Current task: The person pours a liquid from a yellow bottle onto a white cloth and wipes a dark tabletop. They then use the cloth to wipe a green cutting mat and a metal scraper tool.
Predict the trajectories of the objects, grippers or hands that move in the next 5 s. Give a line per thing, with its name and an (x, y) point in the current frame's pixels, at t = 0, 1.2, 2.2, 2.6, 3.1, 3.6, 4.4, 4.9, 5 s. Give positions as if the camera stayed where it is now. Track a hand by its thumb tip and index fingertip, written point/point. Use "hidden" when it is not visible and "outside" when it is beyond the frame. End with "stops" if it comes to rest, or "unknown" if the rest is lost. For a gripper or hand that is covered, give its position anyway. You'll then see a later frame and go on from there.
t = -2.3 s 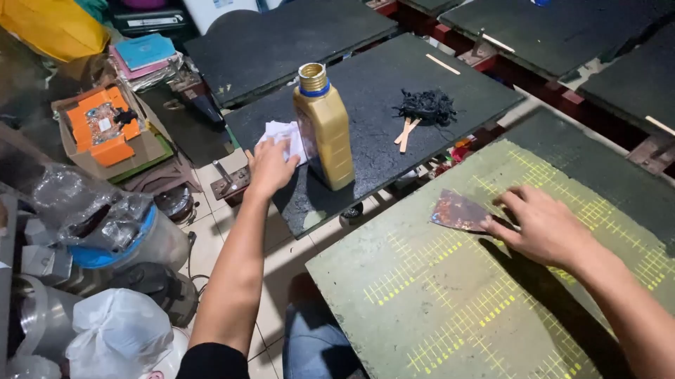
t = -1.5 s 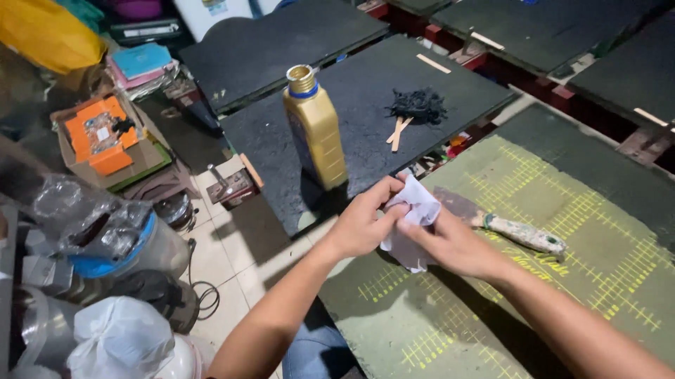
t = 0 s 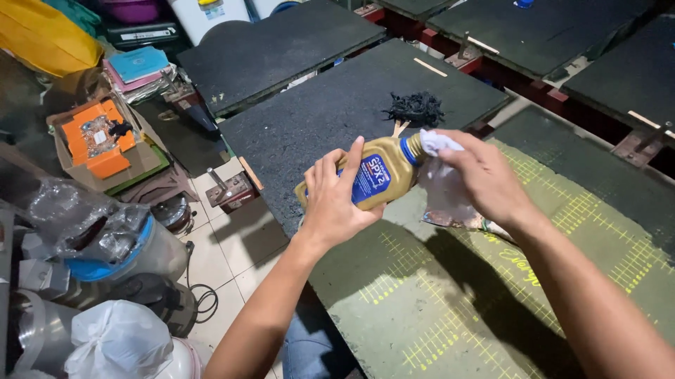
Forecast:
yellow plastic bottle: (364, 176) (393, 177) (447, 168) (399, 146) (267, 136) (262, 121) (275, 112) stops
white cloth: (443, 177) (456, 220) (528, 182) (465, 132) (358, 171) (335, 183) (361, 153) (339, 178) (363, 158)
left hand: (380, 210)/(360, 139) (394, 204)/(438, 148) (469, 196)/(462, 134) (414, 181)/(376, 121) (291, 143)/(224, 117) (288, 126)/(222, 104) (295, 135)/(233, 110) (296, 141)/(243, 113) (295, 144)/(241, 119)
right hand: (443, 148)/(428, 133) (475, 178)/(459, 175) (544, 149)/(538, 142) (468, 84)/(456, 119) (327, 187)/(314, 181) (326, 217)/(300, 204) (376, 179)/(349, 162) (354, 201)/(328, 195) (379, 180)/(353, 169)

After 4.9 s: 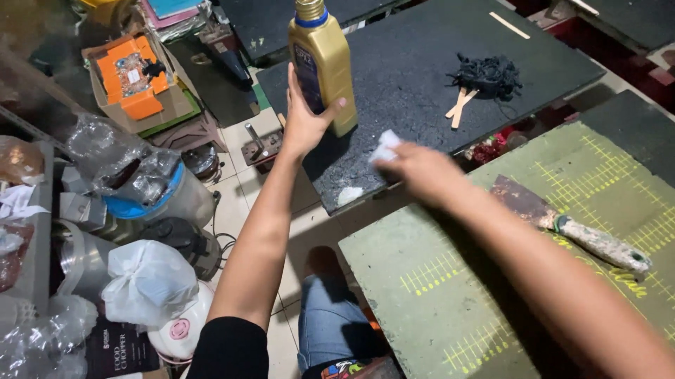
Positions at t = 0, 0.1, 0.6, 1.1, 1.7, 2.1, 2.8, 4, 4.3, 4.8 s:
yellow plastic bottle: (324, 69) (325, 66) (325, 67) (325, 67) (327, 66) (298, 65) (301, 92) (403, 89) (401, 85) (391, 88)
white cloth: (386, 147) (416, 128) (336, 152) (381, 138) (351, 176) (418, 117) (424, 148) outside (621, 112) (628, 118)
wooden popsicle stick: (461, 104) (461, 104) (461, 104) (461, 104) (461, 104) (445, 102) stops
left hand: (346, 100)/(288, 62) (343, 104)/(285, 69) (272, 171)/(276, 156) (279, 143)/(284, 133) (353, 66)/(287, 24) (323, 69)/(246, 23) (320, 100)/(253, 45) (422, 116)/(379, 42) (420, 106)/(373, 40) (411, 107)/(361, 48)
right hand: (400, 175)/(371, 165) (431, 155)/(403, 139) (318, 175)/(314, 166) (389, 150)/(383, 150) (330, 201)/(322, 192) (395, 131)/(386, 125) (435, 170)/(403, 151) outside (632, 132)/(625, 108) (637, 138)/(617, 122)

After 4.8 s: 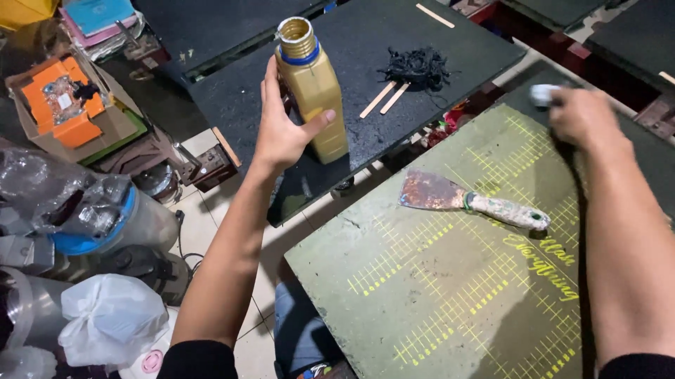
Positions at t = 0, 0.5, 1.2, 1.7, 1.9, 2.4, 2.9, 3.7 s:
yellow plastic bottle: (313, 93) (313, 96) (309, 96) (305, 103) (311, 103) (307, 108) (321, 107) (379, 108)
white cloth: (544, 96) (536, 106) (522, 84) (523, 101) (523, 112) (555, 80) outside outside
left hand: (334, 110)/(275, 55) (333, 107)/(275, 55) (332, 112)/(273, 55) (326, 117)/(270, 62) (331, 115)/(271, 60) (329, 123)/(270, 65) (343, 121)/(285, 63) (402, 136)/(373, 59)
right hand: (554, 115)/(536, 100) (561, 130)/(538, 109) (540, 107)/(526, 84) unknown

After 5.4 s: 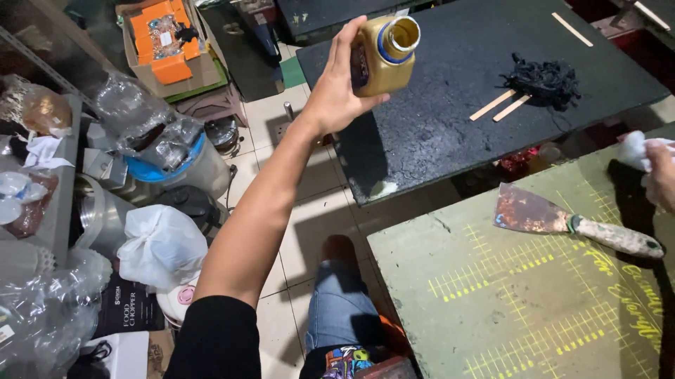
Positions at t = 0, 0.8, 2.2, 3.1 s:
yellow plastic bottle: (380, 58) (371, 54) (354, 58) (351, 58)
white cloth: (639, 151) (632, 177) stops
left hand: (388, 97)/(365, 20) (366, 91)/(385, 27) (340, 84)/(385, 42) (340, 85)/(386, 51)
right hand: (642, 138)/(622, 139) (626, 170)/(638, 155) stops

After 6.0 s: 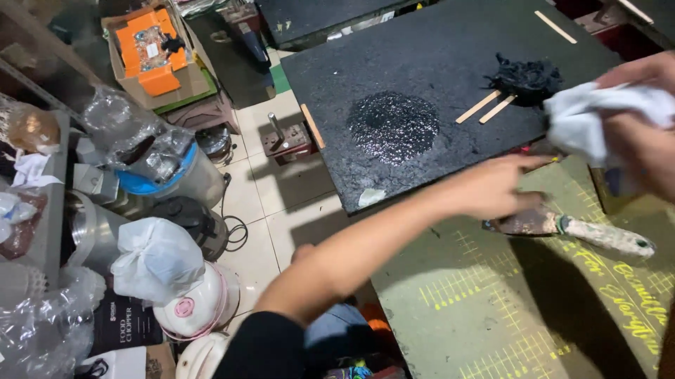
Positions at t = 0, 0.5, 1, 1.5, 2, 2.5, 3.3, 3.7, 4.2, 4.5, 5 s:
white cloth: (596, 118) (462, 167) (450, 169) (420, 117) (413, 101) (398, 141) (389, 164) (365, 85) (357, 161) (327, 95) (357, 185)
left hand: (551, 201)/(539, 181) (362, 143)/(362, 132) (358, 150)/(348, 128) (349, 154)/(337, 136) (330, 137)/(316, 151) (326, 134)/(320, 145) (315, 110)/(320, 100) (303, 103)/(312, 95) (295, 99)/(308, 89) (282, 99)/(301, 88) (284, 101)/(299, 87)
right hand: (607, 114)/(603, 86) (469, 166)/(461, 147) (453, 176)/(466, 149) (408, 130)/(418, 121) (417, 114)/(410, 99) (405, 157)/(390, 147) (404, 183)/(386, 181) (373, 91)/(365, 88) (373, 167)/(357, 167) (335, 101)/(323, 100) (377, 201)/(356, 201)

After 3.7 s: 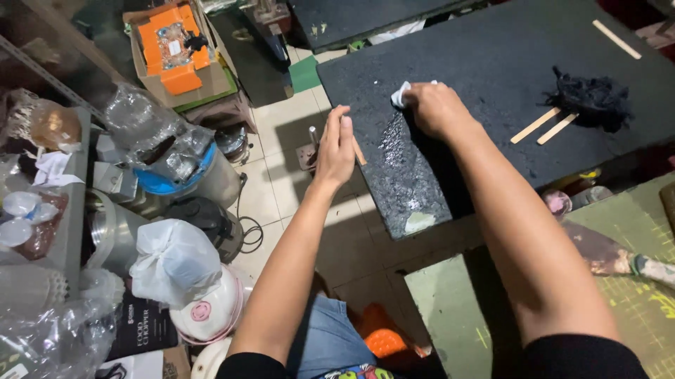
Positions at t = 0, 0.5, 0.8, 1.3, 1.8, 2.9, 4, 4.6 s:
white cloth: (404, 96) (398, 180) (362, 106) (400, 208) (381, 131) (435, 115) (373, 100) (406, 194)
left hand: (346, 118)/(352, 108) (337, 113)/(348, 101) (323, 113)/(340, 99) (325, 116)/(338, 98) (319, 118)/(335, 97) (328, 121)/(327, 95) (333, 121)/(328, 94) (332, 123)/(334, 96)
right hand: (412, 103)/(403, 99) (416, 188)/(397, 186) (371, 112)/(358, 111) (421, 226)/(397, 225) (393, 138)/(386, 140) (426, 129)/(424, 118) (387, 112)/(373, 102) (439, 214)/(389, 192)

